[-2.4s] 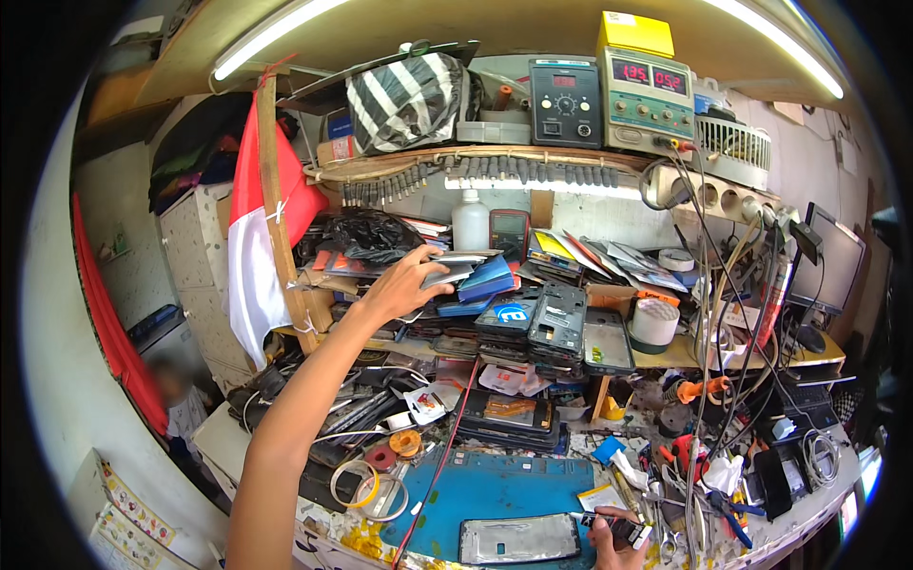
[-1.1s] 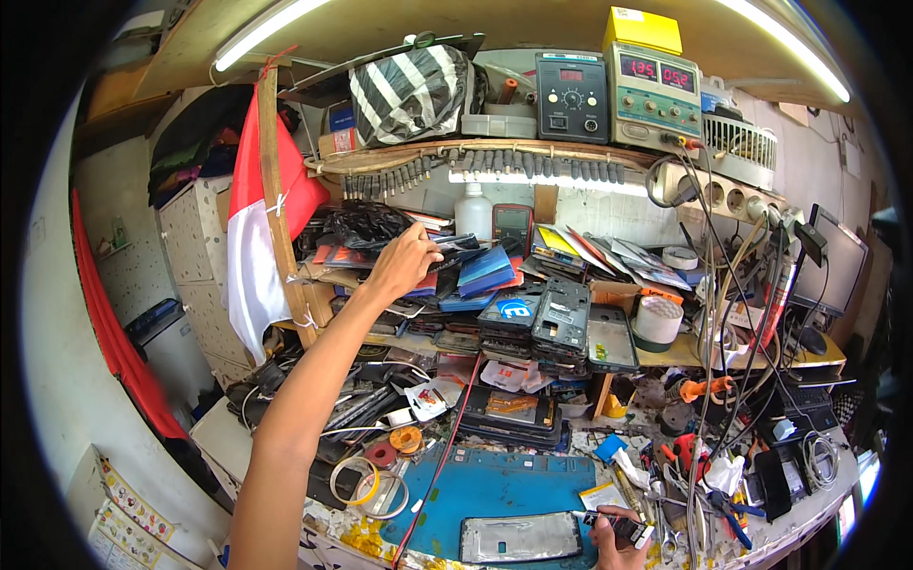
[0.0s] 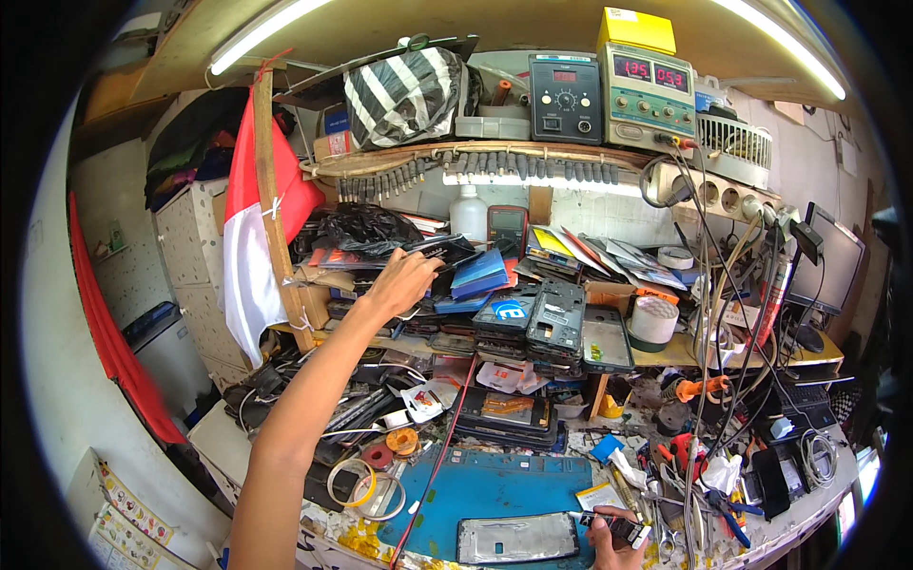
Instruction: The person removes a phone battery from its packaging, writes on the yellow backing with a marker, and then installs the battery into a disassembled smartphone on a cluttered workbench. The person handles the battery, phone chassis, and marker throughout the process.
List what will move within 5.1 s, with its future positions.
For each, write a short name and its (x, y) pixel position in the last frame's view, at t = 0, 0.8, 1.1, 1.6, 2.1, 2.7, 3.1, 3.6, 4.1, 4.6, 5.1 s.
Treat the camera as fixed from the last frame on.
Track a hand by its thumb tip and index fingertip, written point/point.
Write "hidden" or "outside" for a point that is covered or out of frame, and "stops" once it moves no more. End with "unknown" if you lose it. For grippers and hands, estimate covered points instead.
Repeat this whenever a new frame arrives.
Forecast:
black Meetoo packaging pouch: hidden hidden hidden hidden hidden hidden hidden (446, 255) (420, 234) (440, 450) (517, 556)
black glue tube with white nozzle: (616, 527) (616, 528) (616, 529) (616, 529) (615, 527) (615, 528) (615, 527) (619, 526) (615, 527) (627, 510) (628, 522)
bunch of flat dark phone part packets: (448, 252) (451, 252) (451, 251) (452, 251) (448, 256) (450, 247) (450, 263) (449, 269) (422, 272) stops
left hand: (436, 279)/(437, 263) (431, 257)/(433, 238) (434, 250)/(436, 235) (432, 252)/(435, 238) (427, 275)/(431, 264) (425, 265)/(434, 251) (424, 276)/(432, 267) (441, 280)/(436, 270) (378, 248)/(375, 245) (381, 496)/(397, 493) outside
right hand: (598, 520)/(600, 510) (597, 523)/(600, 513) (597, 514)/(600, 509) (596, 522)/(597, 511) (595, 522)/(597, 510) (594, 519)/(597, 508) (596, 520)/(599, 509) (597, 518)/(599, 509) (590, 529)/(610, 502) (589, 536)/(625, 511) outside/(589, 468)

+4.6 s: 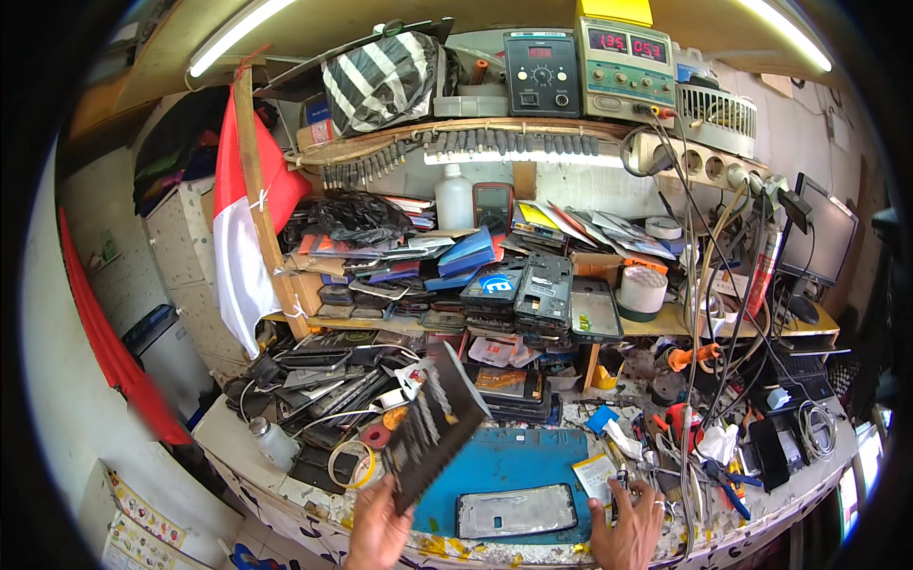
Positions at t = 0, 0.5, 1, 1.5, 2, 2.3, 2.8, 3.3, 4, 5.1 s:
black Meetoo packaging pouch: (432, 425) (507, 531) (485, 550) (478, 535) (476, 520) (483, 531) (341, 366) (360, 405) stops
yellow-backed phone screen with flex cable: hidden hidden (519, 564) (540, 534) (560, 502) (587, 511) (607, 510) outside outside (527, 568)
black glue tube with white nozzle: (623, 482) (625, 493) (625, 493) (625, 493) (625, 493) (625, 493) (625, 493) (625, 493) (625, 493) (651, 522)
left hand: (379, 475)/(395, 472) (418, 555)/(443, 551) outside/(455, 518) (458, 564)/(435, 500) (474, 559)/(435, 493) outside/(448, 498) (332, 405)/(303, 346) (376, 542)/(386, 504) outside (501, 565)/(557, 558)
right hand: (587, 508)/(622, 483) outside/(581, 437) outside/(562, 480) (524, 550)/(529, 535) (554, 527)/(575, 460) outside/(580, 460) (672, 509)/(611, 456) outside/(462, 554) outside/(483, 529) (678, 531)/(663, 526)

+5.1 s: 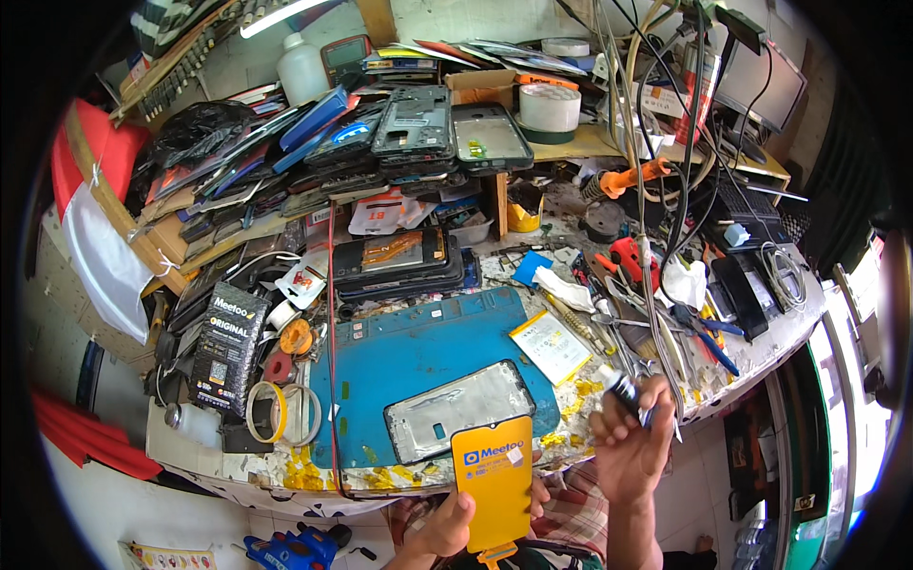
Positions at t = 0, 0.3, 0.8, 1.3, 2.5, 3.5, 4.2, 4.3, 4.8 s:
yellow-backed phone screen with flex cable: (495, 482) (498, 485) (493, 490) (498, 493) (497, 500) (495, 500) (473, 480) stops
black glue tube with white nozzle: (632, 399) (549, 462) (542, 461) (532, 461) (520, 467) (516, 466) (506, 503) stops
left hand: (459, 496)/(528, 454) (443, 500)/(525, 478) (443, 510)/(516, 482) (439, 517)/(505, 484) (439, 537)/(495, 487) (446, 537)/(500, 483) (401, 475)/(480, 432) (408, 474)/(482, 431) unknown
right hand: (671, 409)/(648, 401) (560, 463)/(526, 438) (535, 475)/(518, 439) (513, 458)/(511, 436) (503, 464)/(506, 444) (496, 477)/(506, 445) (488, 517)/(488, 485) stops

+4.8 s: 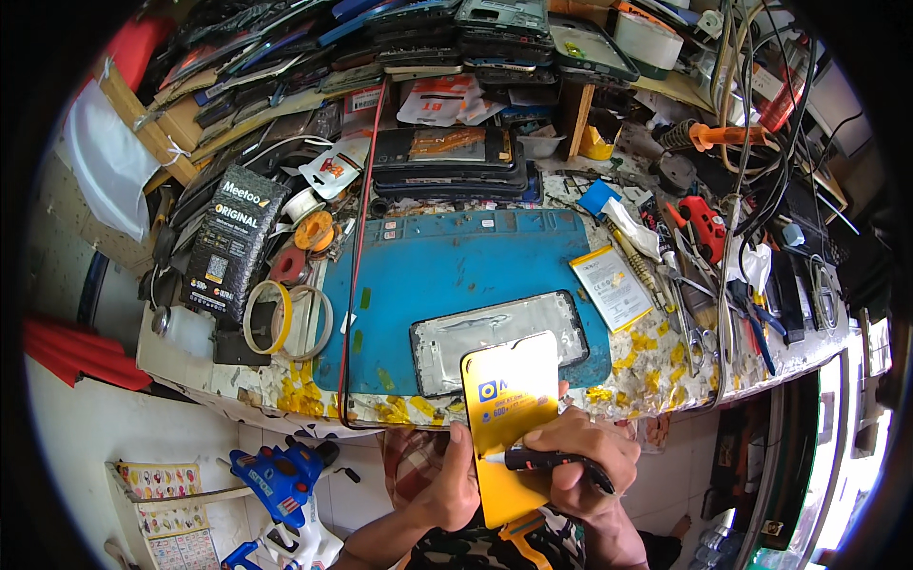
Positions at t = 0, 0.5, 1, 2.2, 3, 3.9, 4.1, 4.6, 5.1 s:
yellow-backed phone screen with flex cable: (511, 428) (516, 428) (514, 408) (511, 391) (457, 385) (449, 392) (448, 385) (462, 398) (478, 435)
black glue tube with white nozzle: (551, 462) (552, 462) (561, 508) (551, 507) (625, 473) (592, 488) (591, 480) (606, 472) (598, 453)
right hand: (524, 480)/(528, 434) (529, 489)/(531, 439) (544, 542)/(536, 490) (527, 531)/(524, 490) (642, 493)/(619, 452) (598, 515)/(584, 469) (599, 506)/(587, 462) (620, 500)/(596, 451) (604, 466)/(591, 431)

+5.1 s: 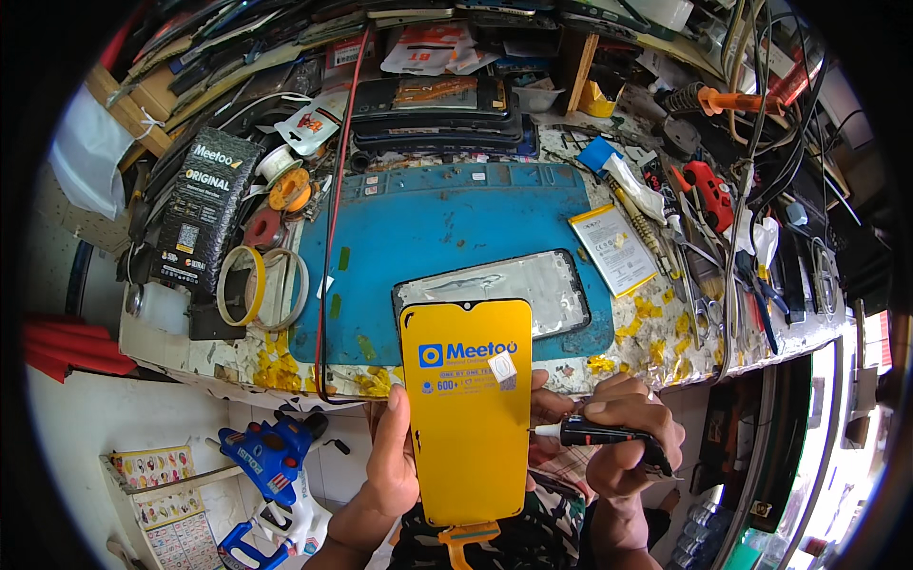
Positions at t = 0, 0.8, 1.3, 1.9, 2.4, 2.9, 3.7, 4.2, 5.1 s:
yellow-backed phone screen with flex cable: (469, 410) (475, 410) (474, 409) (486, 437) (489, 442) (486, 440) (492, 443) (489, 439) (346, 421)
black glue tube with white nozzle: (603, 433) (604, 434) (598, 440) (639, 382) (637, 378) (636, 375) (633, 375) (631, 378) (408, 392)
left hand: (381, 373)/(523, 371) (388, 370)/(524, 370) (388, 370)/(524, 364) (402, 414)/(517, 389) (415, 429)/(524, 392) (409, 428)/(525, 397) (421, 430)/(532, 409) (417, 423)/(526, 400) (261, 436)/(356, 365)
right hand: (612, 449)/(594, 407) (618, 450)/(595, 408) (609, 455)/(590, 414) (646, 392)/(628, 348) (635, 387)/(623, 343) (636, 386)/(624, 343) (629, 384)/(621, 344) (632, 387)/(622, 347) (446, 385)/(442, 349)

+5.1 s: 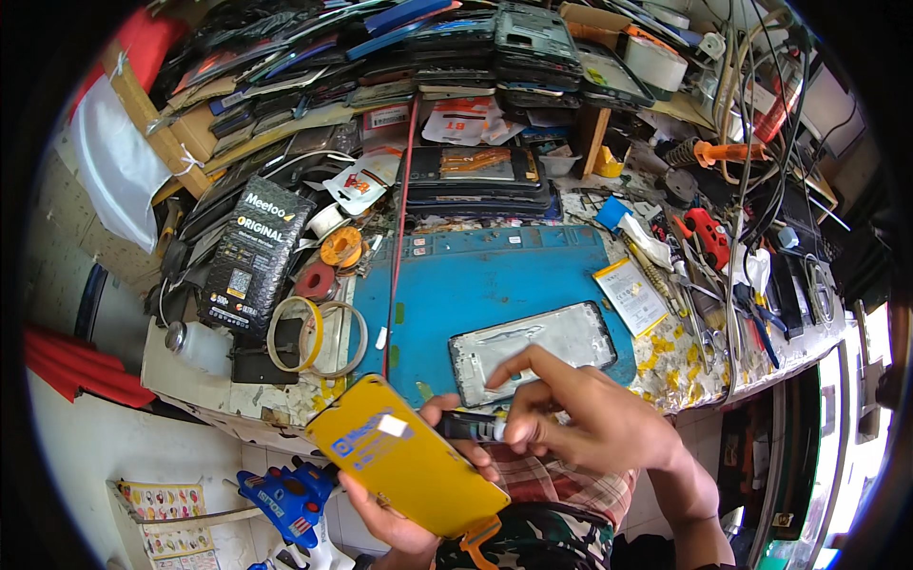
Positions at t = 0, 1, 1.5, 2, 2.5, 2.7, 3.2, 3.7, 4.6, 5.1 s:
yellow-backed phone screen with flex cable: (408, 457) (334, 455) (365, 457) (408, 465) (408, 468) (406, 468) (404, 466) (405, 465) (413, 461) (437, 449)
black glue tube with white nozzle: (471, 427) (354, 404) (393, 411) (437, 422) (431, 427) (431, 427) (429, 426) (429, 425) (471, 421) (514, 431)
small white glue cap: (381, 338) (403, 343) (517, 403) (556, 402) (548, 408) (544, 408) (538, 406) (536, 405) (522, 421) (552, 434)
left hand: (319, 474)/(419, 407) (266, 468)/(302, 389) (291, 458)/(340, 388) (323, 470)/(384, 394) (321, 478)/(381, 397) (319, 477)/(377, 397) (318, 475)/(378, 396) (320, 474)/(378, 396) (335, 469)/(404, 393) (350, 444)/(470, 396)
right hand: (508, 417)/(499, 389) (423, 339)/(407, 328) (514, 417)/(503, 381) (551, 406)/(537, 389) (544, 415)/(532, 393) (539, 416)/(529, 396) (533, 413)/(524, 394) (532, 414)/(524, 390) (517, 444)/(527, 413) (554, 433)/(560, 447)

